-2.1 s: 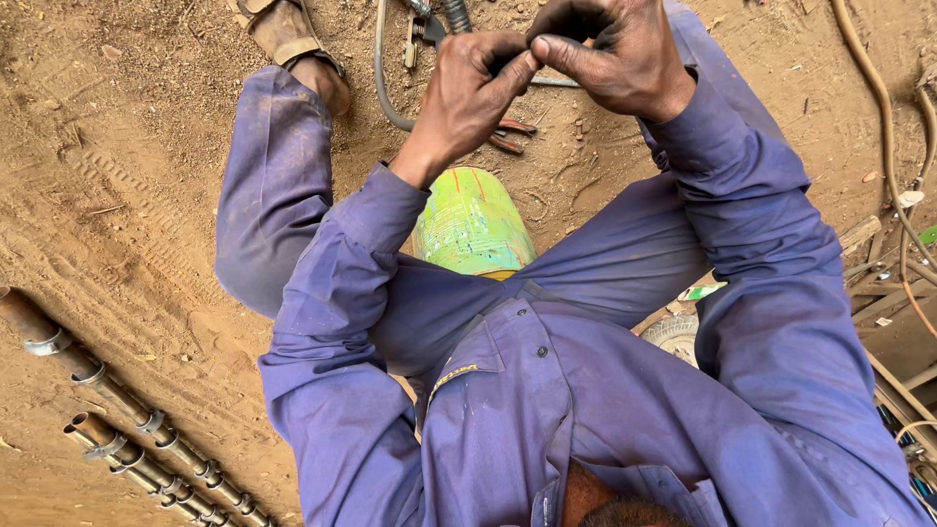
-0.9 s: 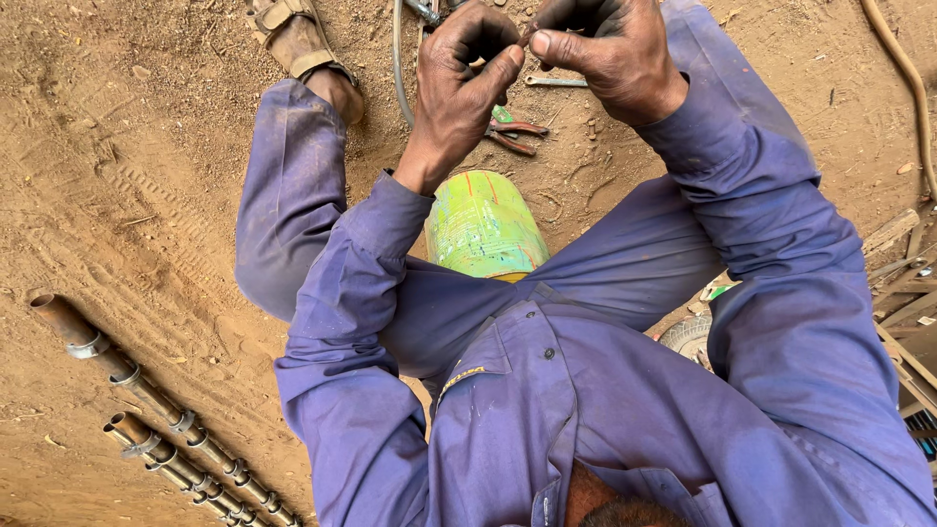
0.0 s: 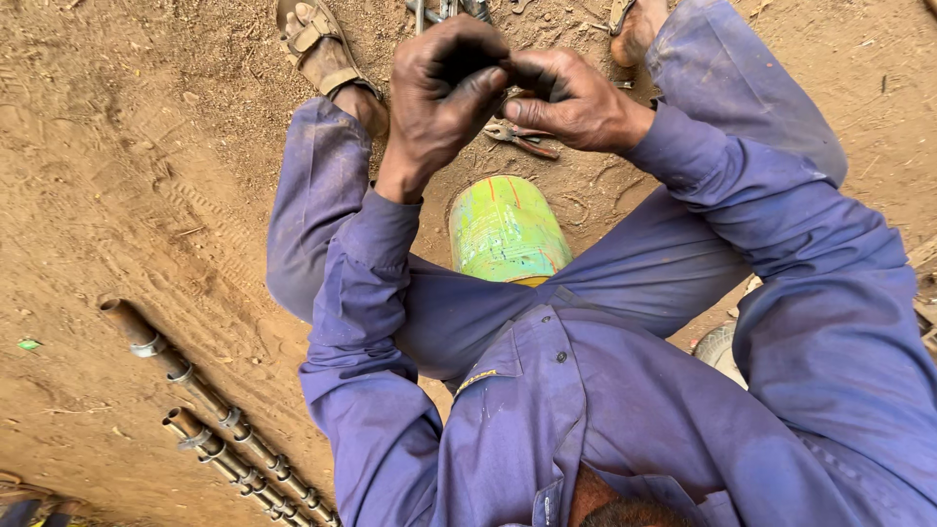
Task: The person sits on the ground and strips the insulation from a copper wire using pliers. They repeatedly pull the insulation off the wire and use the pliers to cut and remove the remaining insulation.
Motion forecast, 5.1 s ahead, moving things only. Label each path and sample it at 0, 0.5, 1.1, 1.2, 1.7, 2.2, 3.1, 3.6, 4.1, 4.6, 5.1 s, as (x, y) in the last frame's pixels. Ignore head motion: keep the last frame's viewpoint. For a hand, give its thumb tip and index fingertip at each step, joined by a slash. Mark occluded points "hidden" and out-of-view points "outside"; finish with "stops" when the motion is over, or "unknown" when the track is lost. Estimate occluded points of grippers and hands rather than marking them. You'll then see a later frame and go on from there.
long gray cable with stripped copper end: (505, 81) (498, 96) (495, 99) (494, 103) (499, 98) (524, 113) (529, 119) (529, 107) (532, 60) (531, 56) (533, 70)
left hand: (505, 69)/(501, 56) (497, 98)/(479, 72) (481, 73)/(477, 64) (479, 81)/(480, 73) (475, 57)/(473, 48) (490, 58)/(493, 45) (515, 39)/(515, 43) unknown
right hand: (506, 112)/(480, 91) (500, 136)/(508, 106) (495, 130)/(509, 101) (498, 132)/(513, 109) (521, 92)/(515, 91) (558, 70)/(550, 89) (540, 72)/(541, 73) (548, 52)/(545, 42) (554, 58)/(553, 57) (551, 54)/(550, 45) (540, 65)/(550, 66)

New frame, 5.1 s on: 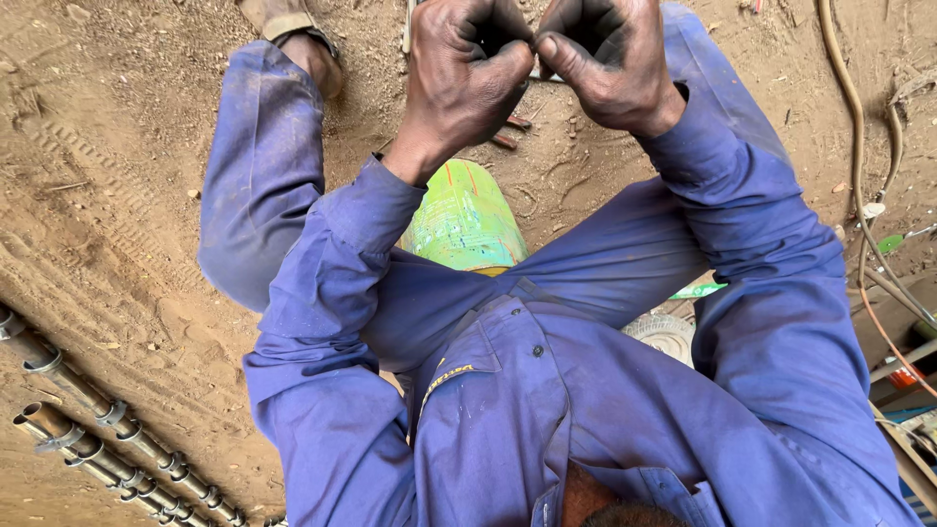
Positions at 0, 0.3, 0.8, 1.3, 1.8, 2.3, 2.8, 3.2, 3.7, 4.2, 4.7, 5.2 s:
long gray cable with stripped copper end: (533, 51) (503, 101) (536, 40) (539, 50) (534, 48) (536, 44) (530, 54) (539, 51) (537, 61) stops
left hand: (521, 45)/(517, 46) (513, 34)/(517, 34) (532, 45)/(528, 22) (530, 59)/(524, 53) (531, 47)/(535, 16) (523, 39)/(521, 8) (517, 67)/(509, 43) (509, 55)/(522, 19) (515, 55)/(492, 47) (505, 76)/(515, 52) (518, 48)/(503, 58) (525, 73)/(502, 72)
right hand: (541, 46)/(547, 49) (558, 35)/(555, 43) (552, 36)/(537, 22) (543, 54)/(552, 49) (545, 63)/(551, 24) (549, 45)/(543, 23) (529, 66)/(535, 58) (544, 48)/(543, 41) (551, 56)/(549, 51) (538, 70)/(550, 60) (562, 63)/(557, 61) (550, 69)/(574, 64)

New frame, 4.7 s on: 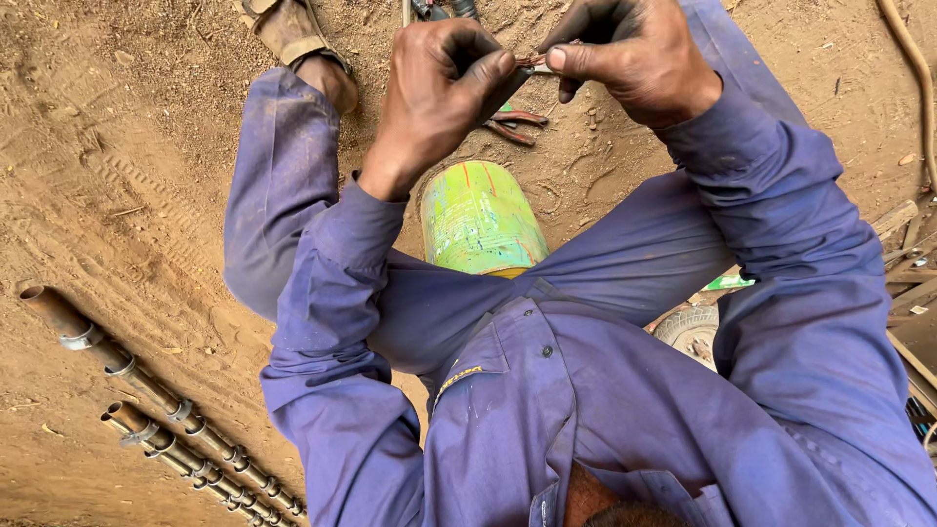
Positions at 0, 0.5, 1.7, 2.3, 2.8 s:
long gray cable with stripped copper end: (530, 63) (530, 68) (352, 82) (364, 97) (371, 102)
left hand: (508, 53)/(496, 64) (518, 76)/(494, 78) (532, 73)/(513, 66) (538, 102)/(520, 91) (535, 98)/(519, 77)
right hand: (554, 63)/(552, 61) (546, 69)/(570, 62) (543, 52)/(560, 63) (555, 88)/(556, 77) (555, 93)/(549, 63)

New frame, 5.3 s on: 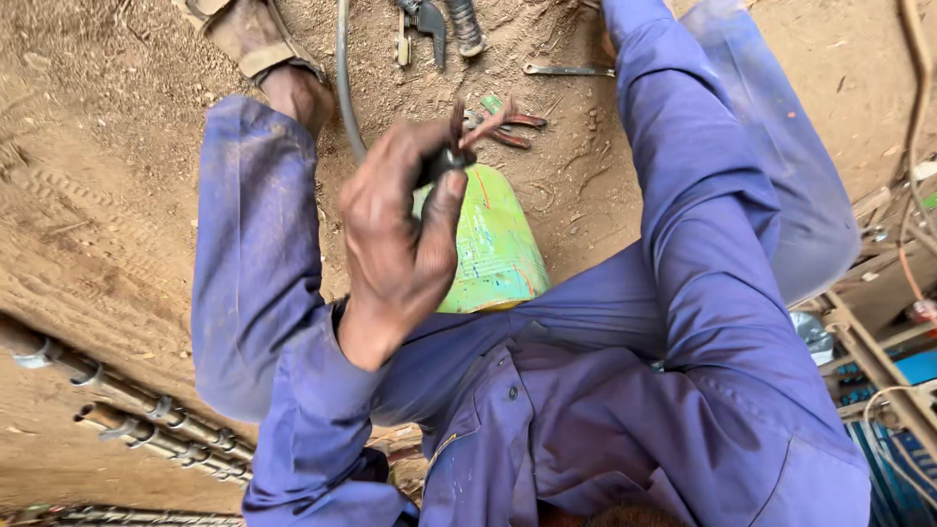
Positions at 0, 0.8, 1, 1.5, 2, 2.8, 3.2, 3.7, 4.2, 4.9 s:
long gray cable with stripped copper end: (346, 95) (345, 53) (341, 48) outside outside (401, 55) (400, 62) (401, 66) (403, 70) (382, 110)
short bundle of copper strands: hidden outside outside outside outside outside outside (545, 6) (549, 14) (571, 45)
left hand: (454, 161)/(447, 141) (458, 56)/(442, 46) (498, 21)/outside (545, 15)/outside (561, 40)/(554, 24) (539, 34)/(538, 13) (544, 35)/(544, 18) (540, 39)/(538, 6) (542, 44)/(541, 17) (574, 70)/(554, 26)

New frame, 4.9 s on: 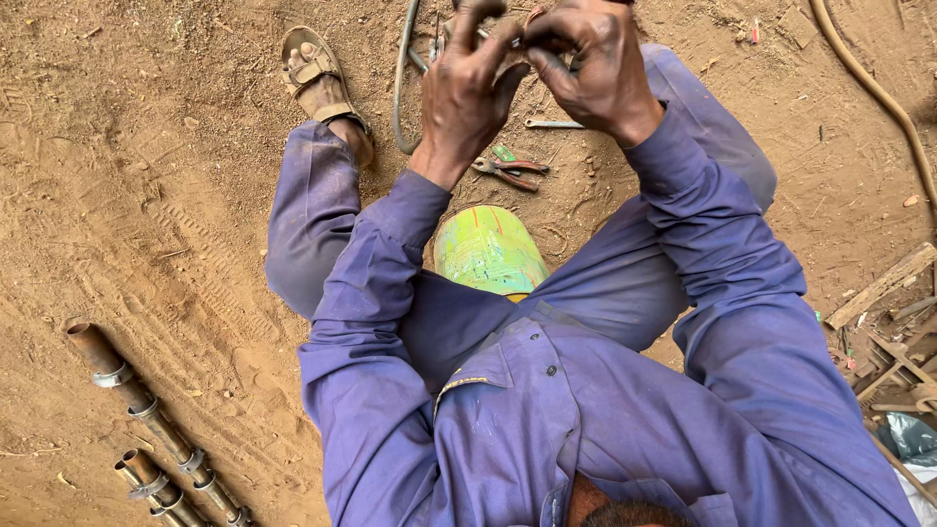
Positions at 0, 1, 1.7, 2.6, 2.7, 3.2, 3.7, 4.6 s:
short bundle of copper strands: (521, 38) (524, 57) (540, 33) hidden hidden hidden hidden hidden
left hand: (527, 55)/(508, 26) (513, 66)/(493, 37) (509, 49)/(493, 34) (517, 68)/(510, 76) (523, 65)/(516, 78) (525, 69)/(524, 72) (524, 69)/(526, 77) (523, 74)/(521, 80)
right hand: (532, 46)/(536, 39) (550, 64)/(545, 55) (557, 43)/(555, 36) outside/(670, 14) (602, 24)/(599, 37) (552, 36)/(554, 39) (586, 12)/(601, 32) (526, 87)/(532, 65)

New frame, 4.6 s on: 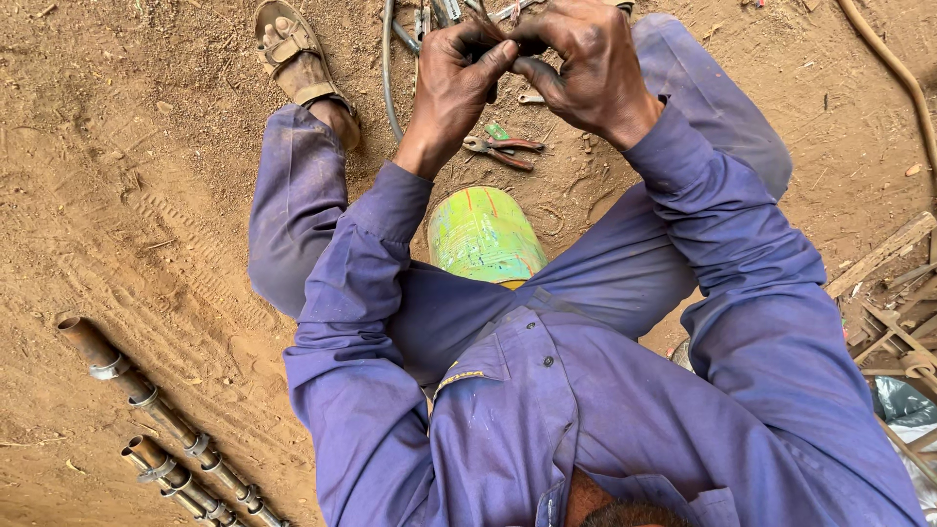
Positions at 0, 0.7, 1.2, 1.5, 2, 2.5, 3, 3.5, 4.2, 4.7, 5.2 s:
long gray cable with stripped copper end: (388, 81) (382, 87) (396, 64) (397, 69) (394, 89) (377, 119) (374, 118) (381, 117) (365, 118) (370, 123) (343, 113)
left hand: (513, 50)/(512, 57) (518, 39)/(515, 38) (495, 46)/(478, 9) (494, 81)/(487, 16) (516, 61)/(510, 47) (528, 80)/(518, 76) (542, 93)/(520, 85) (536, 80)/(528, 73) (527, 100)/(524, 91) (520, 106)/(511, 86) (514, 99)/(503, 102)
right hand: (517, 66)/(523, 41) (517, 40)/(524, 32) (520, 24)/(511, 9) (527, 42)/(516, 32) (532, 48)/(521, 34) (561, 66)/(552, 56) (551, 83)/(545, 68) (544, 73)/(542, 60) (549, 74)/(569, 83) (539, 115)/(540, 82) (538, 84)/(563, 76)

